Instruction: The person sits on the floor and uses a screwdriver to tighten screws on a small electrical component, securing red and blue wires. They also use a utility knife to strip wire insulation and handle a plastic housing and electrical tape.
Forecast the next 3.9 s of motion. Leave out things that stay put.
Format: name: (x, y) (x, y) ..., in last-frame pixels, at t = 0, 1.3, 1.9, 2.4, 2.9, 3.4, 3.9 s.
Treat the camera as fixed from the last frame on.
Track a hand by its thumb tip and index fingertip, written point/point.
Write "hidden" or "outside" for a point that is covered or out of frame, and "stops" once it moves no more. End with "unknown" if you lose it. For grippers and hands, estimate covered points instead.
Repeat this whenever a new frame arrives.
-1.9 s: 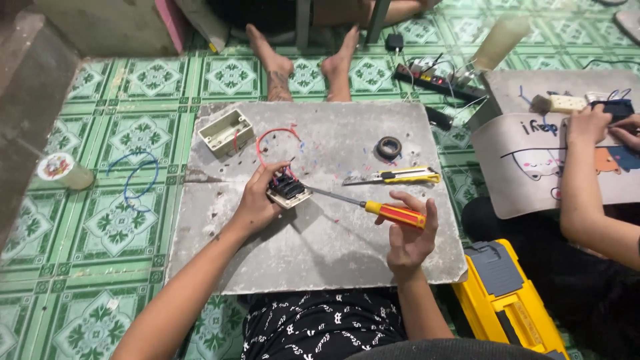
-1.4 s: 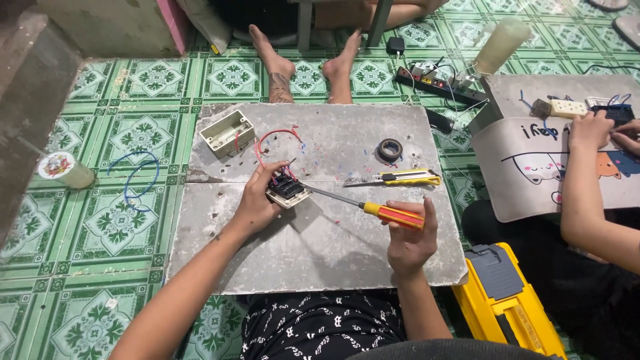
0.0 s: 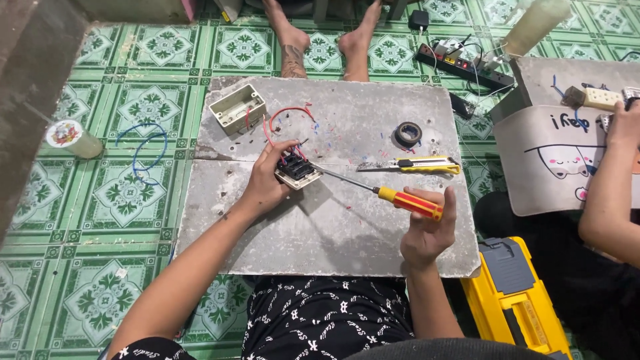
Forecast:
yellow and red screwdriver: (381, 191) (378, 194) (375, 217) (372, 221) (372, 222) (374, 217) (374, 215)
electrical outlet with red and blue wires: (297, 170) (296, 170) (302, 184) stops
left hand: (308, 180)/(298, 144) (306, 179)/(299, 144) (304, 197)/(311, 159) (305, 215)/(311, 161) stops
right hand: (422, 216)/(458, 187) (397, 208)/(421, 199) (385, 231)/(387, 219) (379, 236)/(383, 223) (374, 235)/(382, 225) (376, 228)/(382, 219) (376, 229)/(387, 216)

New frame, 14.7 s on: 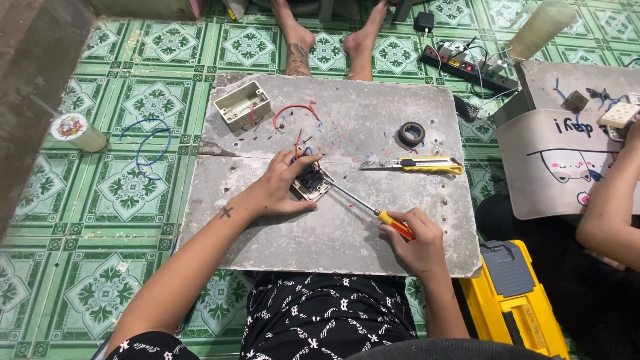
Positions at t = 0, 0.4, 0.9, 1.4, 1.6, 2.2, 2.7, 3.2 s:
yellow and red screwdriver: (377, 212) (378, 212) (379, 213) (408, 194) (407, 175) (384, 130) (354, 121) (326, 144)
left hand: (314, 212)/(321, 159) (314, 211)/(320, 158) (316, 212)/(323, 159) (316, 212)/(324, 161) (320, 213)/(327, 160) (325, 206)/(330, 155) (308, 145)/(307, 118) (320, 134)/(325, 146)
right hand: (379, 225)/(386, 216) (382, 224)/(389, 215) (381, 224)/(386, 217) (411, 208)/(418, 200) (417, 189)/(417, 176) (393, 146)/(391, 130) (362, 146)/(366, 115) (351, 163)/(337, 149)

